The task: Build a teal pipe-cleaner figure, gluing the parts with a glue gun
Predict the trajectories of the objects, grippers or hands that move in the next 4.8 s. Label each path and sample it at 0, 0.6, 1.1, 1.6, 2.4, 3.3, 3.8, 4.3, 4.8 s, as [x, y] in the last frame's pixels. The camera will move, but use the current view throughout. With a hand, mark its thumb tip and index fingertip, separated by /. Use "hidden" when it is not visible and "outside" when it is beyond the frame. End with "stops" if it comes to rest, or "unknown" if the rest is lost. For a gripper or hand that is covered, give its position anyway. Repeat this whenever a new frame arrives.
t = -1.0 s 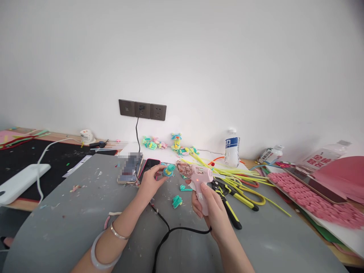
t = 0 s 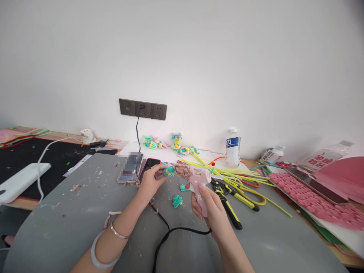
pink hot glue gun: [196, 180] [196, 179] [174, 164] [101, 171] [91, 191] stops
small teal pipe-cleaner spiral disc: [183, 187] [183, 187] [183, 187] [183, 187] [183, 187] [185, 173] [173, 155] [174, 159] [175, 159]
right hand: [200, 184]/[193, 198] [196, 186]/[193, 198] [176, 177]/[190, 158] [99, 199]/[110, 162] [114, 220]/[116, 219] [187, 172]/[188, 174] [174, 153]/[176, 156] [176, 156]/[177, 160] [177, 157]/[179, 161]

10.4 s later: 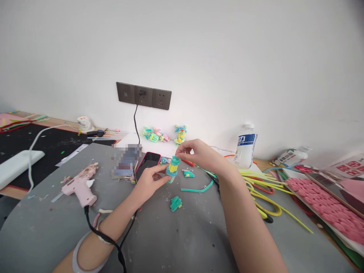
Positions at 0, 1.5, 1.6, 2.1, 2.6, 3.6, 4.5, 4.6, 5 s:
teal and yellow pipe-cleaner figure body: [172, 170] [170, 170] [170, 170] [172, 172] [174, 179] [181, 183] [177, 183] [176, 186] [175, 186]
small teal pipe-cleaner spiral disc: [175, 159] [172, 156] [172, 155] [177, 158] [176, 176] [192, 180] [187, 180] [187, 184] [186, 184]
left hand: [171, 177]/[174, 166] [170, 177]/[168, 167] [170, 177]/[165, 170] [168, 177]/[162, 175] [166, 179]/[162, 174] [163, 176]/[174, 172] [170, 178]/[170, 178] [171, 180]/[171, 179] [170, 179]/[171, 176]
right hand: [178, 156]/[180, 162] [196, 137]/[194, 140] [196, 153]/[195, 159] [197, 195]/[191, 191] [201, 180]/[197, 180] [210, 185]/[204, 185] [200, 192]/[199, 197] [201, 191]/[200, 196] [204, 190]/[202, 194]

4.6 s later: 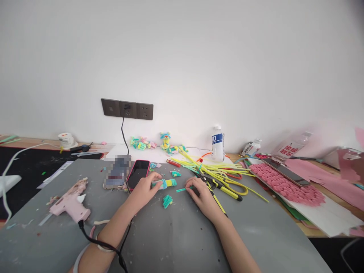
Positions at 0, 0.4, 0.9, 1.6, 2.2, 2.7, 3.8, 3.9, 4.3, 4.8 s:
long teal pipe cleaner: [184, 190] [185, 187] [170, 188] [178, 170] [171, 162] [172, 174] [169, 209] [173, 199] [188, 195] [168, 200]
left hand: [161, 181]/[161, 181] [161, 181]/[161, 178] [170, 191]/[170, 188] [159, 175]/[157, 183] [168, 186]/[166, 193] [168, 186]/[166, 190] [155, 171]/[151, 180] [155, 171]/[151, 181] [163, 179]/[159, 186] [158, 172]/[155, 181]
right hand: [188, 187]/[187, 191] [190, 185]/[189, 189] [177, 186]/[175, 190] [200, 177]/[201, 183] [174, 176]/[175, 182] [176, 175]/[175, 160] [158, 181]/[161, 186] [161, 177]/[162, 185] [166, 180]/[172, 186] [159, 177]/[161, 186]

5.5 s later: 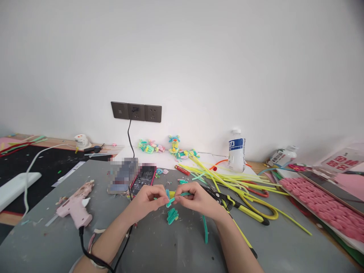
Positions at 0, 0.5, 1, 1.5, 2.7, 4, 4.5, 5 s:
long teal pipe cleaner: [204, 220] [202, 221] [193, 223] [195, 219] [191, 220] [204, 214] [185, 191] [170, 189]
left hand: [170, 197]/[165, 208] [172, 208]/[165, 211] [162, 184]/[160, 191] [163, 183]/[163, 192] [169, 192]/[159, 201] [170, 194]/[165, 203] [174, 201]/[166, 206] [164, 186]/[160, 195]
right hand: [173, 199]/[175, 207] [170, 197]/[175, 205] [164, 190]/[168, 203] [171, 189]/[175, 196] [170, 190]/[177, 198] [176, 192]/[182, 199] [173, 192]/[178, 196] [172, 188]/[179, 195]

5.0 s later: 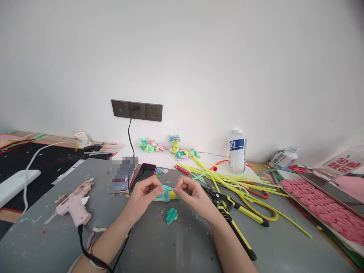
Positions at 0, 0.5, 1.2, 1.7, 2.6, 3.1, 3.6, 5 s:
long teal pipe cleaner: [169, 189] [169, 211] [174, 193] [171, 188] [167, 205] [167, 208] [166, 206] [163, 200]
left hand: [164, 185]/[160, 195] [162, 183]/[160, 193] [171, 197]/[168, 201] [163, 184]/[158, 194] [171, 196]/[167, 209] [172, 198]/[166, 207] [172, 198]/[164, 203] [168, 192]/[161, 202]
right hand: [172, 188]/[179, 195] [162, 204]/[169, 206] [178, 187]/[181, 195] [175, 192]/[176, 196] [175, 198]/[171, 201] [173, 197]/[172, 201] [173, 191]/[173, 197] [196, 182]/[194, 175]

